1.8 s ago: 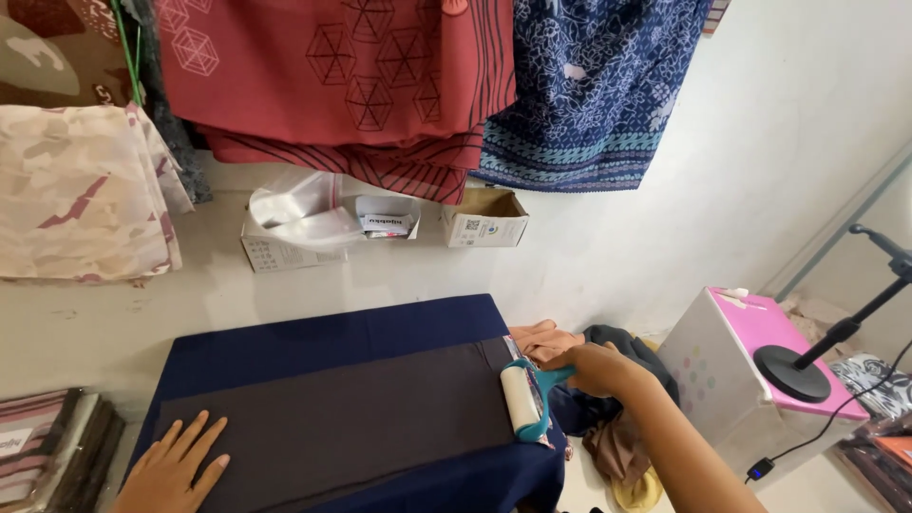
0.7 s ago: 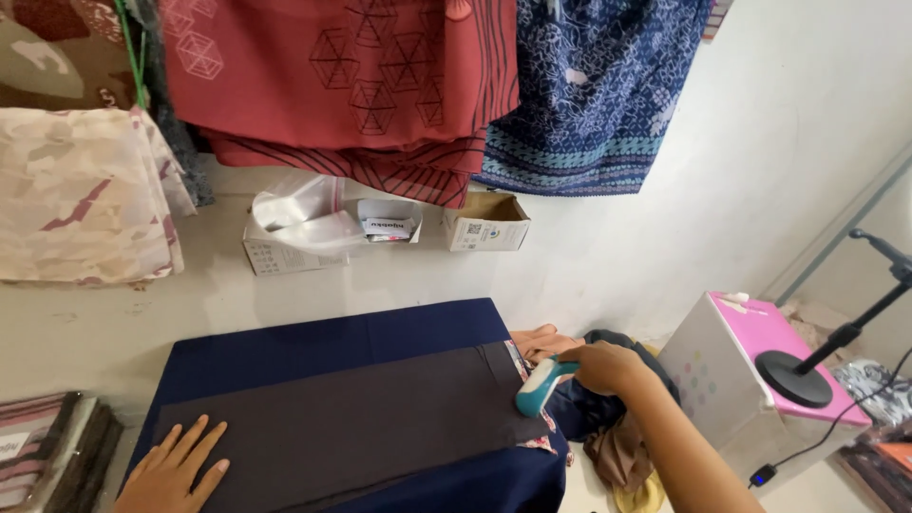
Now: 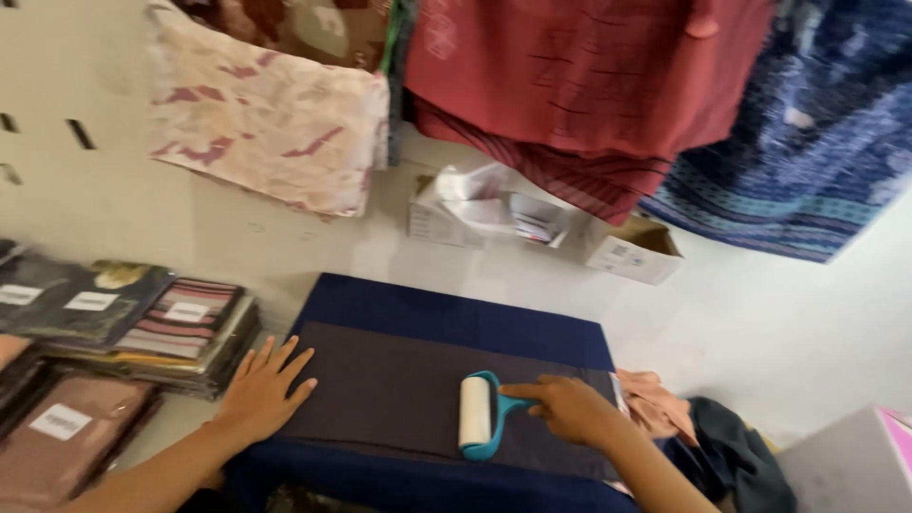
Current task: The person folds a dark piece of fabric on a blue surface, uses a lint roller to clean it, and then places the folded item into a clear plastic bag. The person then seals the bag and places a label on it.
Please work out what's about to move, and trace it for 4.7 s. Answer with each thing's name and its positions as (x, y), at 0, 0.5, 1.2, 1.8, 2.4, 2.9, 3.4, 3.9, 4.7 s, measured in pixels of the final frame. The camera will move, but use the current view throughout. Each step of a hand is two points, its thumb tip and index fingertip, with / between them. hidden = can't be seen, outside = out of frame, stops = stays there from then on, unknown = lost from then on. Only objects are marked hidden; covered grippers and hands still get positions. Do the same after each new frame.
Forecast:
teal lint roller: (484, 413) (334, 391) (455, 397) (383, 345) (448, 352) (502, 364) (536, 368) (515, 397) (620, 441)
left hand: (311, 384)/(305, 350) (252, 390)/(244, 356) (302, 413)/(316, 384) (303, 405)/(303, 399) (325, 373)/(318, 354) (334, 370)/(326, 344) (339, 377)/(339, 343) (345, 374)/(343, 340) (363, 393)/(364, 358)
right hand: (539, 411)/(502, 389) (387, 387)/(356, 365) (504, 388)/(474, 374) (429, 351)/(405, 327) (490, 345)/(466, 333) (545, 362)/(522, 346) (585, 372)/(556, 351) (569, 402)/(539, 377) (662, 427)/(638, 420)

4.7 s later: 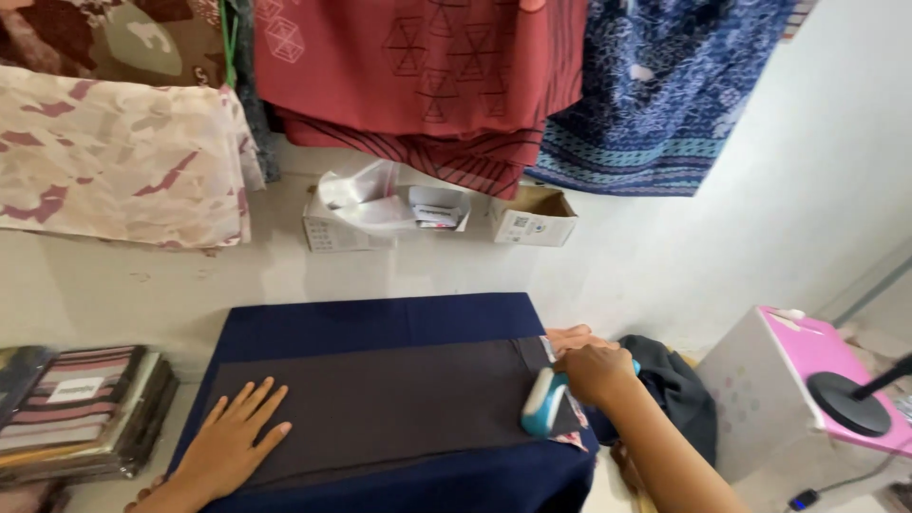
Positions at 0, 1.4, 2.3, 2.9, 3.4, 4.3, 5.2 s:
teal lint roller: (546, 399) (581, 397) (533, 385) (514, 352) (540, 371) (545, 190) (551, 221)
dark grey fabric: (388, 410) (388, 410) (388, 410) (388, 410) (388, 410) (388, 410) (369, 408)
left hand: (285, 429)/(281, 392) (281, 428)/(278, 388) (281, 427)/(276, 388) (285, 425)/(280, 388) (288, 428)/(282, 391) (279, 377)/(284, 354) (217, 443)/(197, 448)
right hand: (578, 376)/(558, 375) (626, 396)/(605, 391) (571, 390)/(558, 380) (543, 360)/(540, 351) (582, 384)/(559, 363) (566, 206)/(571, 194) (407, 380)/(389, 324)

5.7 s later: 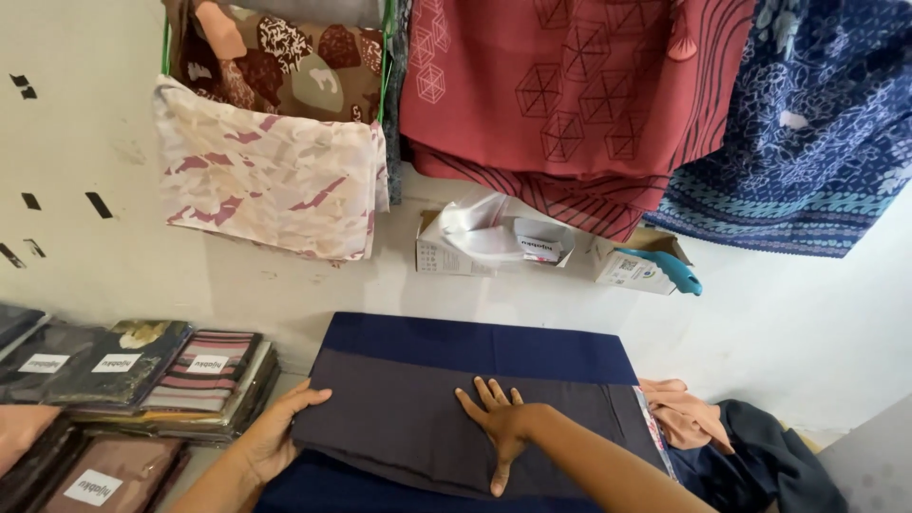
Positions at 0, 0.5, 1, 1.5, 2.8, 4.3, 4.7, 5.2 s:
dark grey fabric: (456, 427) (520, 434) (595, 444) (578, 436) (556, 445) (560, 408) (569, 412) (526, 336)
left hand: (322, 396)/(343, 380) (430, 337)/(443, 324) (626, 395)/(609, 388) (648, 467)/(630, 458) (548, 460)/(545, 407) (509, 353)/(523, 362) (518, 304)/(510, 303) (463, 378)/(462, 371)
right hand: (505, 497)/(458, 393) (517, 485)/(478, 388) (641, 356)/(613, 367) (654, 422)/(631, 431) (575, 445)/(591, 405) (576, 480)/(599, 464) (664, 355)/(668, 297) (614, 377)/(603, 346)

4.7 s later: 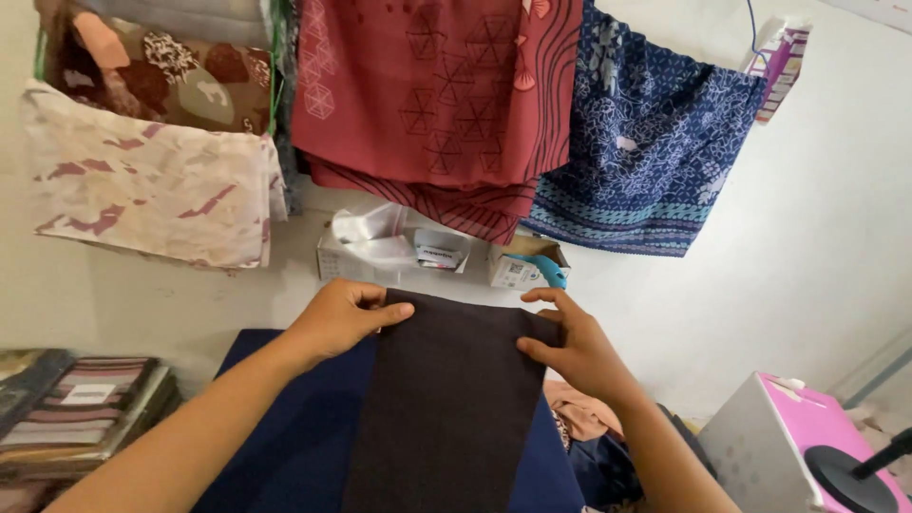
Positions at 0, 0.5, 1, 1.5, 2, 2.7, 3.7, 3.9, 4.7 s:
dark grey fabric: (449, 406) (411, 341) (395, 450) (390, 446) (397, 446) (398, 446) (390, 433) stops
left hand: (404, 312)/(400, 313) (352, 383)/(350, 375) outside (350, 501)/(367, 459) (361, 410)/(332, 404) (359, 404)/(347, 406) (345, 390)/(328, 372) (372, 412)/(371, 380) (361, 413)/(354, 413)
right hand: (524, 350)/(527, 300) (490, 373)/(478, 346) outside/(432, 495) (441, 492)/(432, 454) (432, 423)/(440, 409) (433, 411)/(435, 403) (420, 388)/(434, 368) (400, 410)/(402, 377) (407, 408)/(415, 383)

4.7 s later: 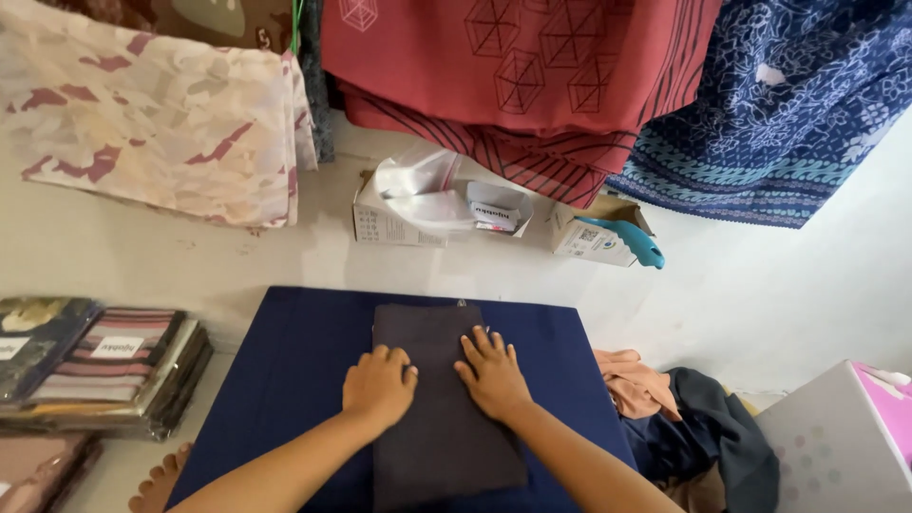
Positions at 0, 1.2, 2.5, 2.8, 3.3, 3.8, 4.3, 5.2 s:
dark grey fabric: (442, 402) (509, 300) (465, 367) (464, 367) (464, 368) (464, 368) (472, 375) (461, 399)
left hand: (409, 370)/(401, 369) (451, 301)/(448, 289) (418, 338)/(402, 345) (420, 339)/(406, 351) (440, 341)/(447, 329) (447, 334)/(439, 321) (446, 357)/(428, 310) (431, 376)/(430, 386)
right hand: (458, 366)/(466, 339) (546, 312)/(537, 291) (511, 352)/(510, 365) (515, 351)/(518, 371) (475, 349)/(481, 324) (481, 343)/(483, 319) (487, 373)/(504, 348) (488, 439)/(490, 405)

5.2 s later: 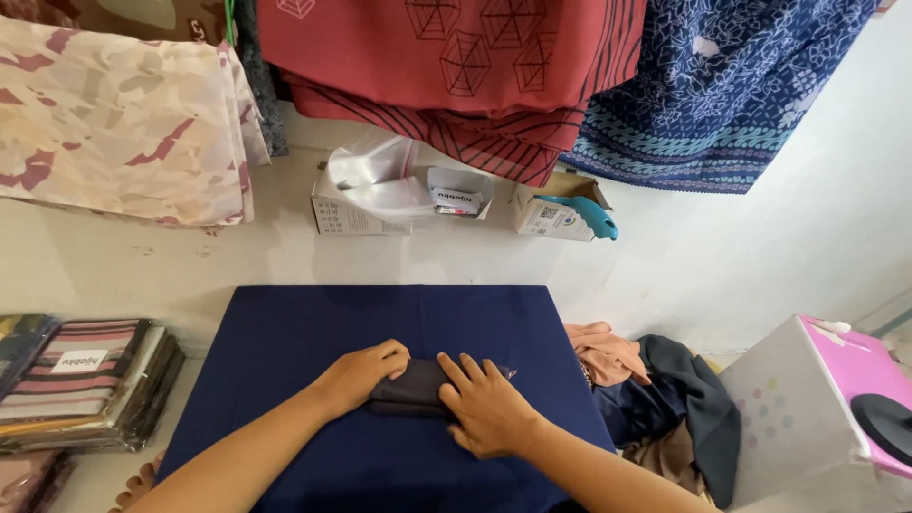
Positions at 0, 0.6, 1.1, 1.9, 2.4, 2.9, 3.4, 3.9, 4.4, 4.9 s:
dark grey fabric: (425, 388) (440, 381) (431, 383) (427, 375) (434, 366) (424, 359) stops
clear plastic bag: hidden hidden hidden hidden hidden hidden (355, 156) (342, 155) (275, 190) (237, 366)
left hand: (393, 368)/(393, 379) (425, 410)/(439, 355) (407, 393)/(427, 355) (413, 379)/(415, 360) (411, 375)/(412, 349) (342, 168)/(311, 165) (329, 152)/(322, 159) (292, 142)/(274, 165) (197, 136)/(191, 149) (222, 313)/(231, 323)
right hand: (456, 424)/(455, 390) (453, 405)/(444, 361) (464, 400)/(439, 361) (443, 388)/(438, 355) (456, 380)/(411, 377) (453, 381)/(410, 376) (454, 383)/(412, 378) stops

